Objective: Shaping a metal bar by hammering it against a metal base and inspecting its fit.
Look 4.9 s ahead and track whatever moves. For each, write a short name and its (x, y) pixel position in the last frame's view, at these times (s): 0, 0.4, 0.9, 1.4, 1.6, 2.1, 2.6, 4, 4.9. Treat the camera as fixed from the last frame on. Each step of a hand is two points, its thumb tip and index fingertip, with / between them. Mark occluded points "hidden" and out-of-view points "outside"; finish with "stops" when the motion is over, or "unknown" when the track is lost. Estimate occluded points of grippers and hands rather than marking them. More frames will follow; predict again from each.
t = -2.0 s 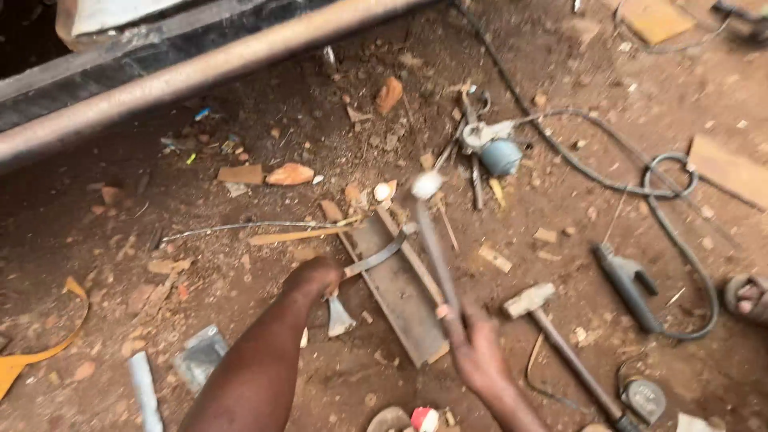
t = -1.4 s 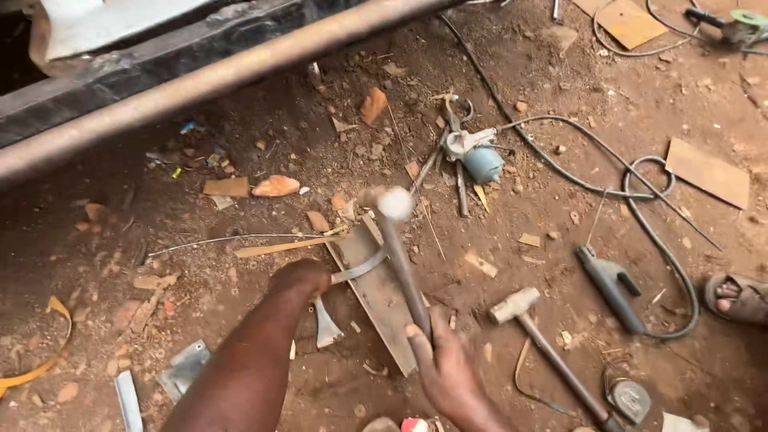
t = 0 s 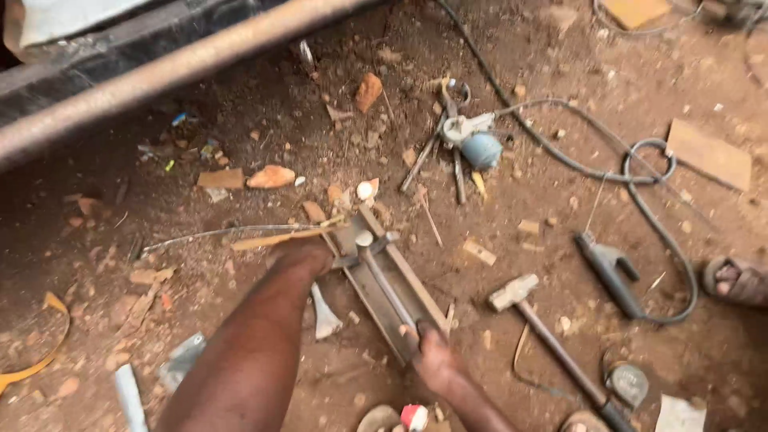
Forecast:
small metal-handled hammer: (384, 286) (399, 289) (397, 288) (416, 261) (450, 240) (429, 252) (435, 257) (461, 299) (461, 299)
curved flat metal bar: (352, 259) (328, 270) (345, 277) (344, 282) (343, 283) (351, 282) (356, 276) (422, 326) (414, 266)
left hand: (321, 276)/(312, 274) (266, 268)/(287, 250) (326, 277)/(341, 285) (311, 268)/(329, 284) (310, 266)/(329, 286) (315, 268)/(331, 286) (322, 267)/(339, 274) (332, 294)/(361, 314) (337, 245)/(369, 261)
right hand: (413, 341)/(424, 329) (415, 331)/(427, 334) (417, 339)/(426, 337) (429, 328)/(435, 333) (427, 322)/(424, 329) (433, 326)/(438, 340) (439, 325)/(440, 336) (484, 317)/(476, 298) (472, 296)/(456, 291)

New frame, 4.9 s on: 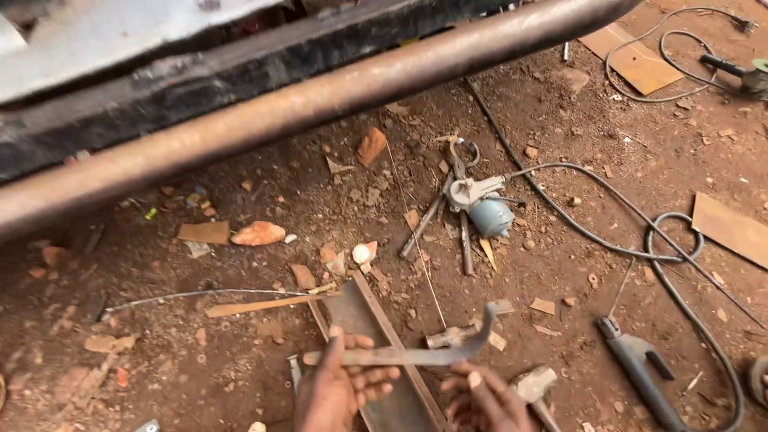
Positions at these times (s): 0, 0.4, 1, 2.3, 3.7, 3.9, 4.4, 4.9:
curved flat metal bar: (414, 356) (324, 365) (373, 365) (487, 353) (521, 347) (518, 347) (518, 347) (536, 351)
left hand: (325, 325)/(362, 345) (242, 366)/(286, 365) (276, 362)/(315, 374) (460, 246)/(458, 267) (452, 278)/(460, 289) (451, 277)/(458, 288) (451, 283)/(454, 290) (464, 283)/(472, 290)
right hand: (477, 381)/(459, 371) (570, 212)/(554, 204) (491, 184)/(476, 171) (586, 234)/(546, 212) (576, 266)/(539, 247) (567, 267)/(530, 248) (566, 267)/(528, 247) (579, 266)/(542, 246)

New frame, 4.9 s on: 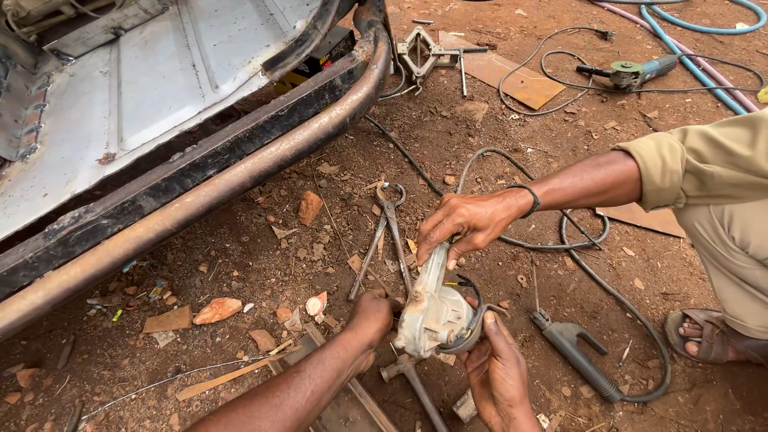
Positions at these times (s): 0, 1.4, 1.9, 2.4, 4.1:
small metal-handled hammer: (421, 396) (421, 396) (421, 396) (441, 391) hidden
curved flat metal bar: (450, 349) (429, 394) outside (325, 431) (302, 404)
left hand: (393, 305)/(404, 310) (392, 340)/(390, 331) (355, 380)/(347, 356) (303, 389)/(299, 387) (281, 418)/(287, 422)
right hand: (450, 272)/(418, 263) (467, 307)/(434, 302) (462, 266)/(439, 260) (467, 206)/(448, 203) unknown

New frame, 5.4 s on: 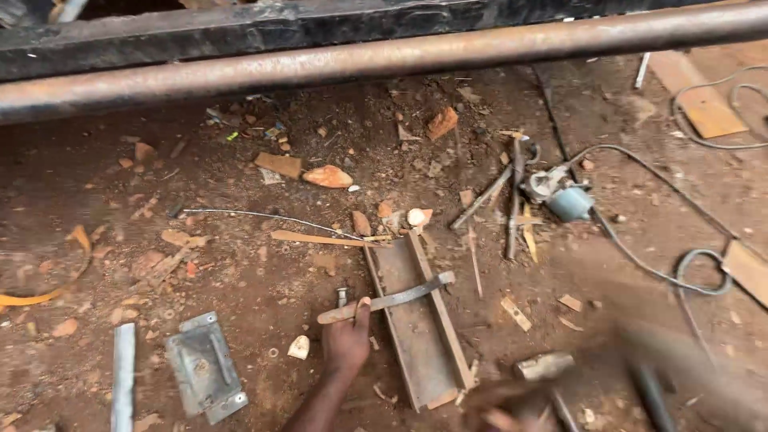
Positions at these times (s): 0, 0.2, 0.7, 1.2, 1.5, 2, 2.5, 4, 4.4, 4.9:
small metal-handled hammer: (588, 366) (420, 335) (429, 345) (486, 298) (496, 326) (502, 298) (434, 343) (426, 344) (445, 341) (513, 329)
curved flat metal bar: (390, 300) (393, 300) (393, 306) (394, 303) (396, 303) (395, 304) (395, 312) (392, 306) (398, 307) (409, 306)
left hand: (367, 304)/(367, 310) (367, 306)/(370, 308) (371, 308)/(368, 319) (363, 311)/(364, 316) (364, 311)/(365, 320) (367, 311)/(361, 330) (369, 313)/(365, 325) (368, 312)/(371, 324) (375, 310)/(366, 332) (379, 307)/(365, 336)
right hand: (446, 416)/(449, 415) (439, 400)/(448, 391) (438, 403)/(445, 400) (502, 379)/(488, 382) (476, 394)/(482, 393) (484, 381)/(489, 372) (445, 407)/(453, 398) (442, 408)/(451, 394) (457, 404)/(470, 389) (483, 395)/(480, 382)

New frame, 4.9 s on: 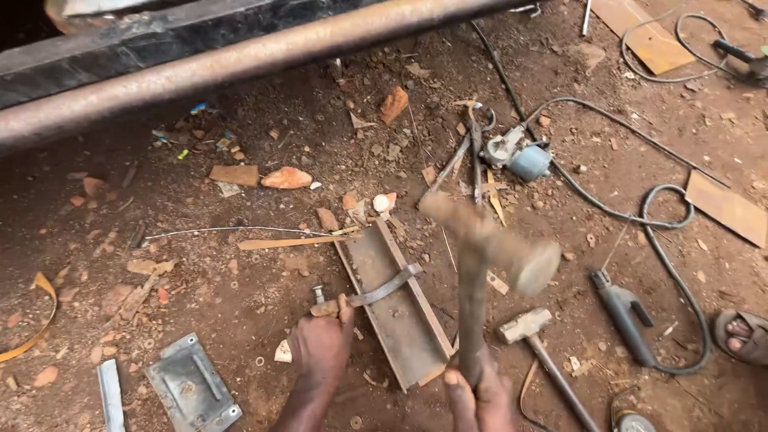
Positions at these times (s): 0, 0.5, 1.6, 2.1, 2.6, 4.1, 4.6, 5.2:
small metal-handled hammer: (473, 300) (415, 324) (413, 315) (407, 332) (451, 271) (428, 306) (434, 312) (466, 315)
curved flat metal bar: (374, 295) (367, 297) (376, 298) (369, 303) (363, 300) (361, 307) (368, 311) (364, 318)
left hand: (344, 302)/(335, 333) (350, 300)/(336, 330) (359, 300)/(342, 335) (352, 299)/(336, 304) (343, 293)/(343, 297) (356, 296)/(316, 261) (336, 295)/(302, 262) (347, 304)/(350, 302)
right hand: (451, 370)/(448, 358) (433, 391)/(439, 377) (425, 384)/(438, 368) (430, 387)/(438, 384) (480, 331)/(483, 319) (475, 328)/(489, 328) (472, 340)/(484, 327) (493, 367)/(496, 344)

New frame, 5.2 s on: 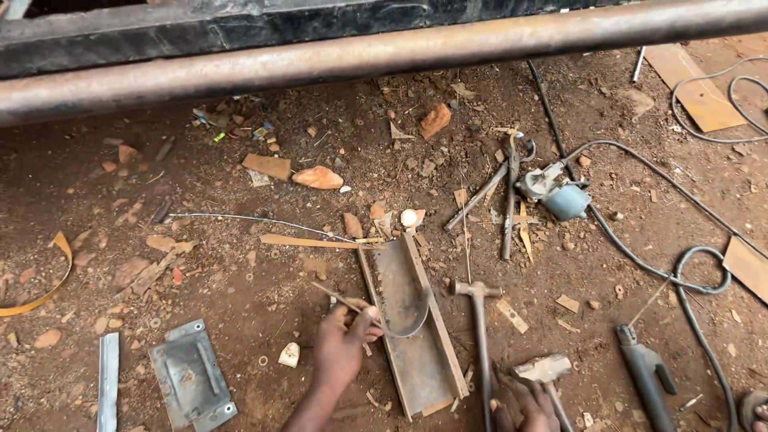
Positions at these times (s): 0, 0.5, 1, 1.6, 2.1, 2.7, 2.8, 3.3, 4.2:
small metal-handled hammer: (482, 342) (480, 332) (480, 332) (480, 332) (480, 332) (473, 335) (475, 334) (499, 346) (514, 370)
curved flat metal bar: (384, 329) (423, 350) (426, 351) (447, 375) (431, 326) (415, 314) (414, 311) (414, 320) (411, 327)
left hand: (369, 312)/(372, 309) (395, 315)/(403, 324) (403, 320)/(413, 326) (429, 335)/(442, 339) (396, 324)/(406, 310) (377, 338)/(377, 323) (375, 340)/(381, 328) (367, 336)/(376, 343) (369, 345)/(377, 351)
right hand: (502, 401)/(508, 377) (475, 396)/(477, 366) (485, 392)/(479, 370) (484, 386)/(468, 376) (411, 372)/(425, 357) (467, 384)/(476, 367) (473, 393)/(491, 374) (499, 409)/(500, 381) (484, 422)/(492, 404)

